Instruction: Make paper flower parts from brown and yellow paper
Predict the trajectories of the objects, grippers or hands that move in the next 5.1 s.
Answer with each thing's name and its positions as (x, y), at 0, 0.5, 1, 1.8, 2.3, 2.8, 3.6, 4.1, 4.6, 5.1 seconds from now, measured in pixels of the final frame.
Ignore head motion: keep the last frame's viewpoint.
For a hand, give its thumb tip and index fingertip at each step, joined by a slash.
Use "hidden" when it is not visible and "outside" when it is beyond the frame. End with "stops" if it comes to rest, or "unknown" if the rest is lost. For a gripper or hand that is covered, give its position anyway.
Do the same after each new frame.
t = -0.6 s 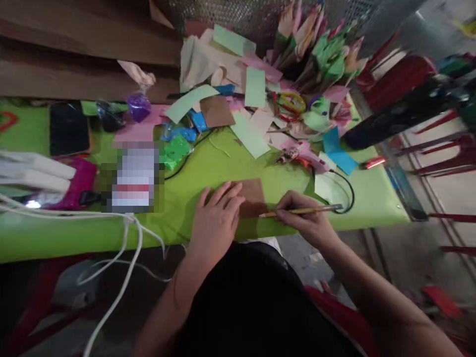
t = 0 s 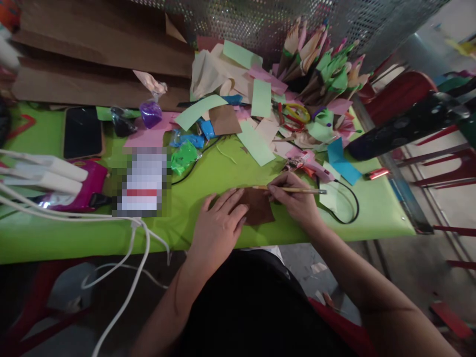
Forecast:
yellow pencil: (290, 189) (299, 207) (307, 208) (292, 202) (303, 221) (283, 191) (294, 219) (295, 201) (280, 192) (292, 221)
left hand: (243, 215)/(248, 211) (242, 215)/(250, 208) (242, 216)/(246, 210) (240, 216)/(247, 211) (241, 215)/(247, 209) (238, 219)/(246, 209) (238, 217)/(241, 208) (231, 219)/(240, 208) stops
right hand: (268, 187)/(272, 190) (274, 206)/(279, 211) (279, 206)/(284, 211) (266, 200)/(273, 204) (276, 220)/(282, 225) (260, 187)/(266, 191) (268, 217)/(276, 222) (269, 198)/(275, 203) (256, 189)/(263, 194) (265, 220)/(272, 225)

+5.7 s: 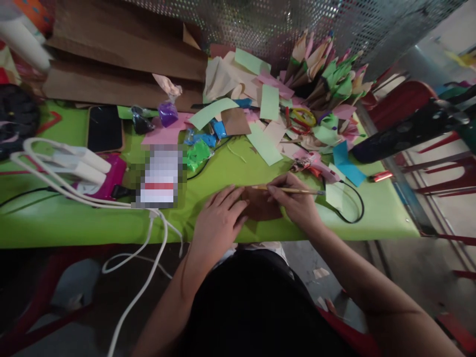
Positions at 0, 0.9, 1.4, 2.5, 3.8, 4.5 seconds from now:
yellow pencil: (289, 189) (298, 219) (286, 188) (285, 193) (278, 190) (287, 210)
left hand: (243, 215)/(249, 204) (242, 214)/(246, 206) (240, 215)/(244, 207) (238, 216)/(244, 206) (234, 211)/(243, 204) (235, 211)/(244, 205)
right hand: (266, 186)/(272, 190) (271, 218)/(278, 223) (263, 185)/(268, 189) (264, 190)/(270, 194) (256, 188)/(262, 191) (260, 209)/(267, 213)

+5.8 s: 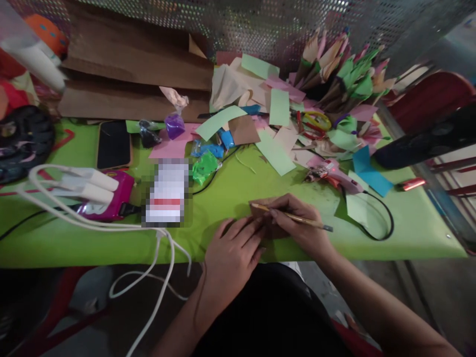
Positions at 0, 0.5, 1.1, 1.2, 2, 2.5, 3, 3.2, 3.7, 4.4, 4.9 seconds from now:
yellow pencil: (292, 216) (321, 217) (333, 220) (320, 221) (310, 222) (331, 223) (311, 228) (298, 230) (319, 228) (333, 227) (301, 236)
right hand: (271, 211)/(268, 213) (297, 208)/(295, 210) (306, 207)/(304, 209) (295, 212)/(294, 214) (287, 215)/(286, 219) (307, 212)/(304, 213) (287, 221)/(287, 223) (273, 224)/(271, 226) (296, 219)/(294, 221) (308, 215)/(306, 218) (278, 229)/(274, 232)

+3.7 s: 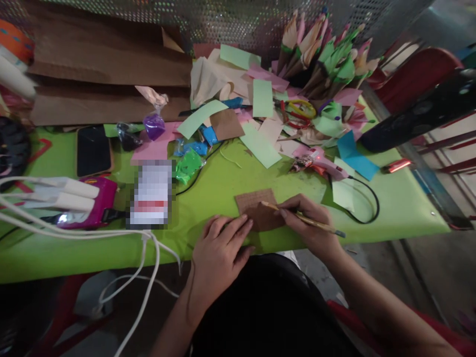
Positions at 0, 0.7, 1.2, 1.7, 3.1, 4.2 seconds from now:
yellow pencil: (303, 218) (318, 215) (285, 228) (304, 224) (290, 232) (288, 238)
left hand: (248, 243)/(253, 221) (247, 243)/(255, 224) (246, 247)/(254, 227) (249, 245)/(255, 225) (248, 252)/(253, 231) (249, 251)/(254, 232)
right hand: (281, 211)/(280, 213) (294, 206)/(292, 209) (263, 223)/(260, 225) (282, 215)/(280, 217) (268, 225)/(266, 228) (263, 234)/(261, 235)

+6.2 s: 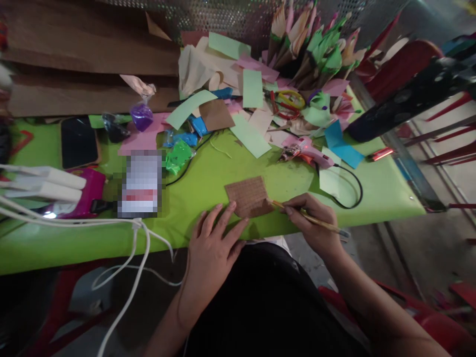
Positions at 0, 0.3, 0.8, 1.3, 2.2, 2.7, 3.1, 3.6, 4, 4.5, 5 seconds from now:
yellow pencil: (310, 218) (314, 219) (285, 227) (307, 222) (295, 230) (319, 224) (315, 213) (266, 182) (243, 173) stops
brown paper square: (248, 197) (248, 197) (248, 197) (248, 197) (248, 197) (248, 197) (248, 197) (248, 216) (222, 174) (227, 132) (227, 137)
left hand: (240, 237)/(248, 220) (240, 237)/(248, 221) (243, 242)/(250, 223) (241, 240)/(252, 222) (244, 242)/(251, 225) (243, 241)/(252, 224) (239, 237)/(249, 213) (242, 237)/(246, 215) (213, 183)/(216, 183) (227, 133)/(221, 128) (235, 148)/(223, 137)
right hand: (286, 208)/(284, 210) (289, 207)/(288, 210) (263, 224)/(261, 227) (286, 213)/(284, 217) (273, 223)/(272, 228) (294, 212)/(294, 217) (296, 204)/(291, 203) (267, 177)/(248, 166) (249, 146)/(233, 142) (247, 133)/(250, 137) (243, 148)/(249, 147)

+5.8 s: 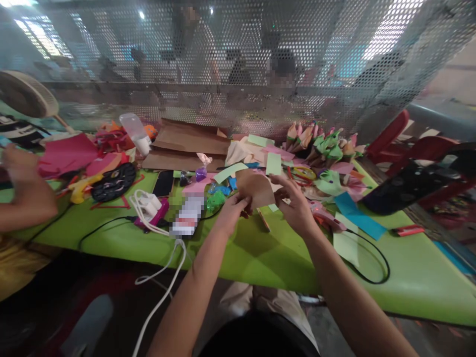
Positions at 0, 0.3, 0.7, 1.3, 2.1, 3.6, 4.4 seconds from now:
brown paper square: (256, 189) (260, 193) (267, 194) (271, 193) (271, 195) (254, 189) (270, 190)
left hand: (255, 198)/(251, 200) (255, 196)/(250, 197) (257, 199)/(261, 202) (261, 200)/(265, 197) (259, 199)/(259, 198) (250, 191)/(243, 204) (249, 194)/(247, 201)
right hand: (274, 198)/(269, 179) (263, 206)/(259, 205) (264, 198)/(266, 200) (269, 196)/(273, 196) (272, 193)/(275, 194) (284, 183)/(284, 188) (273, 190)/(278, 196)

